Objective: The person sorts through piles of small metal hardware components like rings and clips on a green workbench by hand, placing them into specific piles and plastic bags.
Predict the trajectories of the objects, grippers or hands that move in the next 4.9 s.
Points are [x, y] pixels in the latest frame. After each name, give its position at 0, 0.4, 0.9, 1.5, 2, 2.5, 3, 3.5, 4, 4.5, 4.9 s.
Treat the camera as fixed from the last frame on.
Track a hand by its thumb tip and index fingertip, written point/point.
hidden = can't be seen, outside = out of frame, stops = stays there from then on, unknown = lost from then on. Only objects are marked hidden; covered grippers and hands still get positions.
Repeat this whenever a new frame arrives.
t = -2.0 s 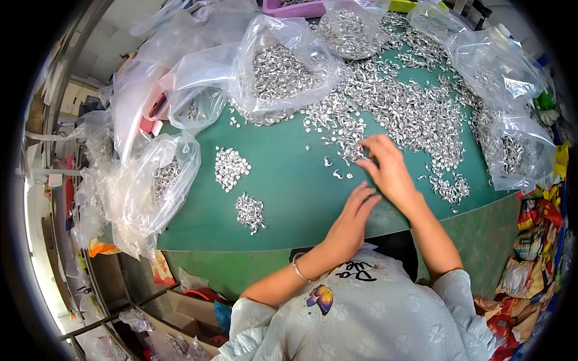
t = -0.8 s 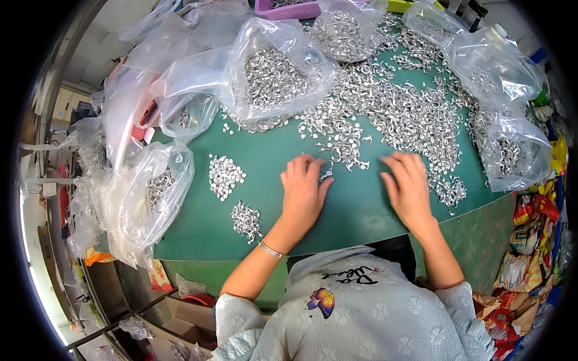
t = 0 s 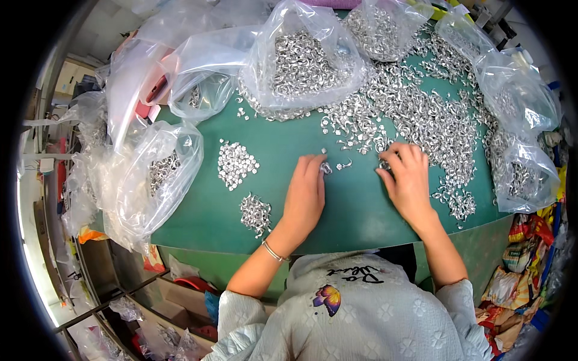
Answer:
tangled silver metal clips: hidden hidden [323, 166] [323, 166] [323, 166] [323, 166] [323, 166] [328, 187] [331, 192] [323, 195] [360, 181]
left hand: [321, 176]/[324, 159] [349, 186]/[351, 169] [343, 199]/[345, 179] [347, 222]/[348, 198] [347, 224]/[348, 215] [334, 217]/[334, 207] [339, 217]/[339, 202] [302, 217]/[299, 202] [306, 218]/[295, 199] [314, 223]/[311, 213] [339, 218]/[338, 210]
right hand: [384, 170]/[384, 159] [383, 198]/[384, 187] [389, 193]/[391, 181] [357, 217]/[358, 206] [364, 164]/[359, 152] [359, 193]/[356, 184] [354, 179]/[349, 168] [337, 192]/[328, 180] [334, 198]/[336, 191] [333, 201]/[330, 194] [365, 189]/[366, 184]

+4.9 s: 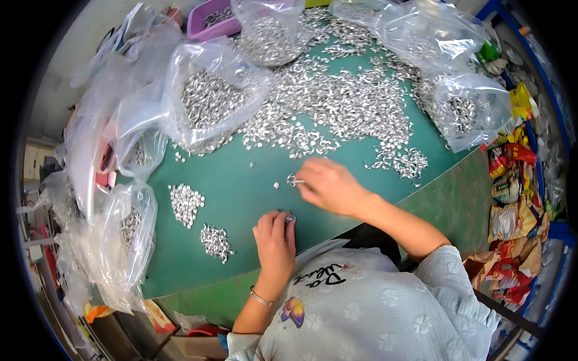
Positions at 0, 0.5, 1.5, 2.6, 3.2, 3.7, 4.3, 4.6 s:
handful of silver metal clips: [407, 162] [407, 162] [407, 162] [388, 167] [373, 175] [365, 178] [359, 213] [349, 232]
left hand: [291, 222]/[286, 214] [371, 175]/[371, 159] [363, 173]/[363, 145] [373, 188]/[380, 160] [372, 250]/[380, 239] [361, 201]/[388, 209] [352, 209]/[371, 201] [351, 214]/[371, 210]
right hand: [301, 186]/[300, 181] [433, 150]/[429, 147] [452, 121]/[451, 120] [378, 175]/[394, 151] [367, 189]/[376, 158] [353, 198]/[351, 161] [356, 227]/[349, 210] [351, 244]/[345, 228]

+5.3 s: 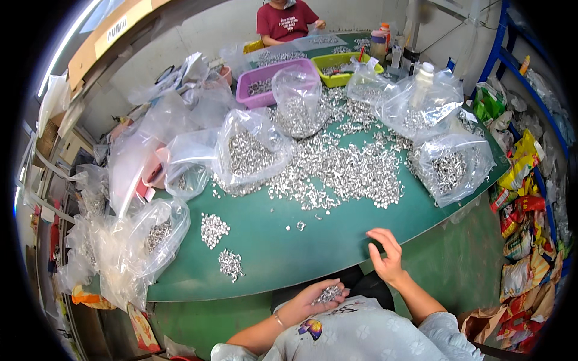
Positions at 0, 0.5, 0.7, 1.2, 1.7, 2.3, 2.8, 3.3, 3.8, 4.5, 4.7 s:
handful of silver metal clips: [328, 294] [325, 230] [319, 208] [294, 139] [292, 113] hidden hidden hidden hidden hidden hidden
tangled silver metal clips: [301, 226] [301, 226] [301, 226] [301, 226] [301, 226] [301, 226] [301, 226] [302, 229] [307, 228] [314, 225] [312, 224]
left hand: [337, 279]/[338, 289] [327, 209]/[334, 215] [317, 188]/[323, 193] [290, 124]/[299, 123] [282, 101]/[288, 99] [299, 154]/[302, 147] [300, 239]/[284, 220] [297, 232]/[294, 220] [313, 234]/[309, 221] [317, 232]/[312, 213] [315, 228]/[311, 215]
right hand: [369, 245]/[368, 234] [383, 218]/[382, 211] [384, 220]/[383, 215] [386, 221]/[384, 217] [387, 220]/[385, 217] [385, 219]/[384, 212] [323, 223]/[314, 205] [308, 234]/[305, 225] [321, 226]/[317, 220] [316, 225]/[313, 218] [316, 223]/[314, 218]

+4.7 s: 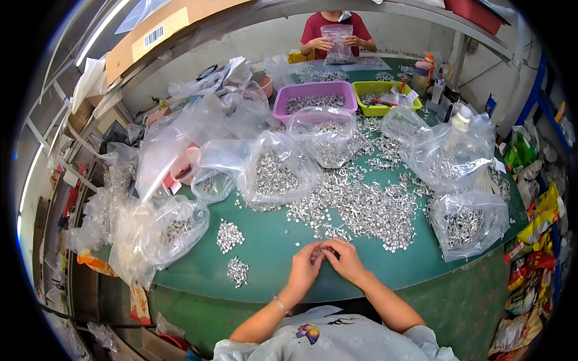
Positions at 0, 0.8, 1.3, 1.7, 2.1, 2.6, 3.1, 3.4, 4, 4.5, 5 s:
tangled silver metal clips: [320, 252] [319, 256] [317, 263] [318, 263] [319, 266] [317, 266] [317, 268] [316, 271] [283, 275] [256, 283] hidden
small curved metal clip: hidden hidden hidden hidden hidden hidden hidden [320, 271] [320, 267] [264, 262] [358, 255]
left hand: [323, 255]/[321, 242] [319, 260]/[320, 254] [314, 264]/[316, 260] [316, 261]/[320, 257] [319, 270]/[322, 261] [316, 270]/[319, 258] [313, 276]/[311, 261] [315, 278]/[314, 265] [285, 280]/[282, 268] [259, 287]/[255, 276] [301, 267]/[297, 246]
right hand: [324, 251]/[322, 246] [323, 257]/[320, 250] [318, 261]/[313, 254] [320, 260]/[317, 254] [324, 265]/[320, 256] [323, 265]/[318, 256] [325, 273]/[324, 263] [321, 274]/[324, 269] [321, 270]/[319, 266] [270, 272]/[264, 262] [357, 259]/[358, 253]

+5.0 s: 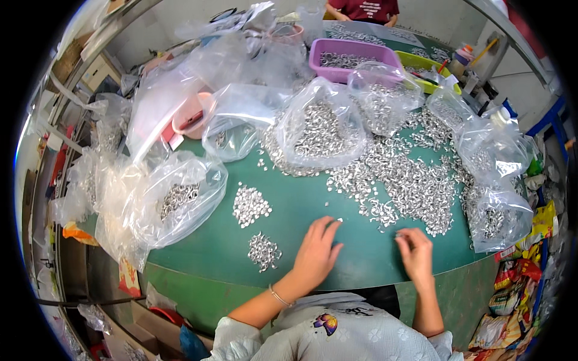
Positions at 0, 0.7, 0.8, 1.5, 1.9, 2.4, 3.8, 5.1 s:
left hand: [339, 244]/[339, 220] [359, 223]/[367, 209] [354, 223]/[362, 211] [356, 230]/[362, 214] [349, 230]/[354, 206] [380, 194]/[381, 164] [352, 217]/[355, 208] [344, 214]/[347, 201]
right hand: [397, 238]/[399, 233] [372, 237]/[377, 214] [369, 245]/[373, 222] [393, 221]/[400, 215] [536, 219]/[531, 214] [534, 210]/[533, 208] [409, 212]/[409, 207] [407, 204]/[399, 205]

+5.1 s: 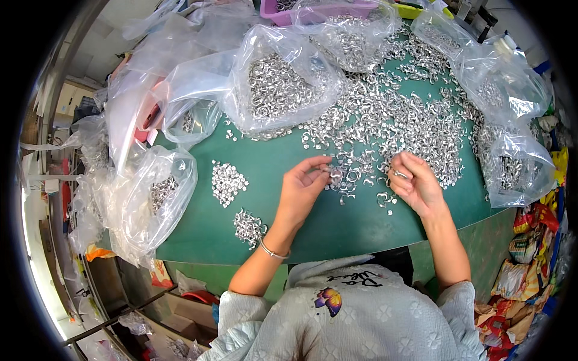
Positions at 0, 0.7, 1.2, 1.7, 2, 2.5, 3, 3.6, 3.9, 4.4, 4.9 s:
silver metal ring: hidden [339, 185] [346, 192] [350, 198] [349, 201] [351, 207] [315, 176] [311, 174] [309, 174] stops
small bunch of metal rings: [400, 174] [369, 187] [374, 185] [379, 184] [377, 192] [380, 198] [391, 183] [404, 166] [409, 158] hidden hidden
left hand: [328, 175]/[330, 159] [343, 186]/[343, 179] [340, 189]/[350, 179] [339, 197]/[352, 187] [337, 200]/[346, 195] [345, 203]/[348, 197] [314, 177]/[311, 170] [337, 182]/[338, 164] [357, 154]/[359, 125] [339, 191]/[351, 171] [371, 155]/[383, 153]
right hand: [403, 155]/[392, 157] [347, 189]/[350, 186] [352, 195]/[354, 198] [356, 194]/[357, 198] [354, 194]/[353, 197] [356, 199]/[356, 204] [369, 176]/[373, 168] [381, 169]/[393, 172] [403, 139]/[398, 144] [379, 116]/[387, 117] [397, 128]/[396, 127]

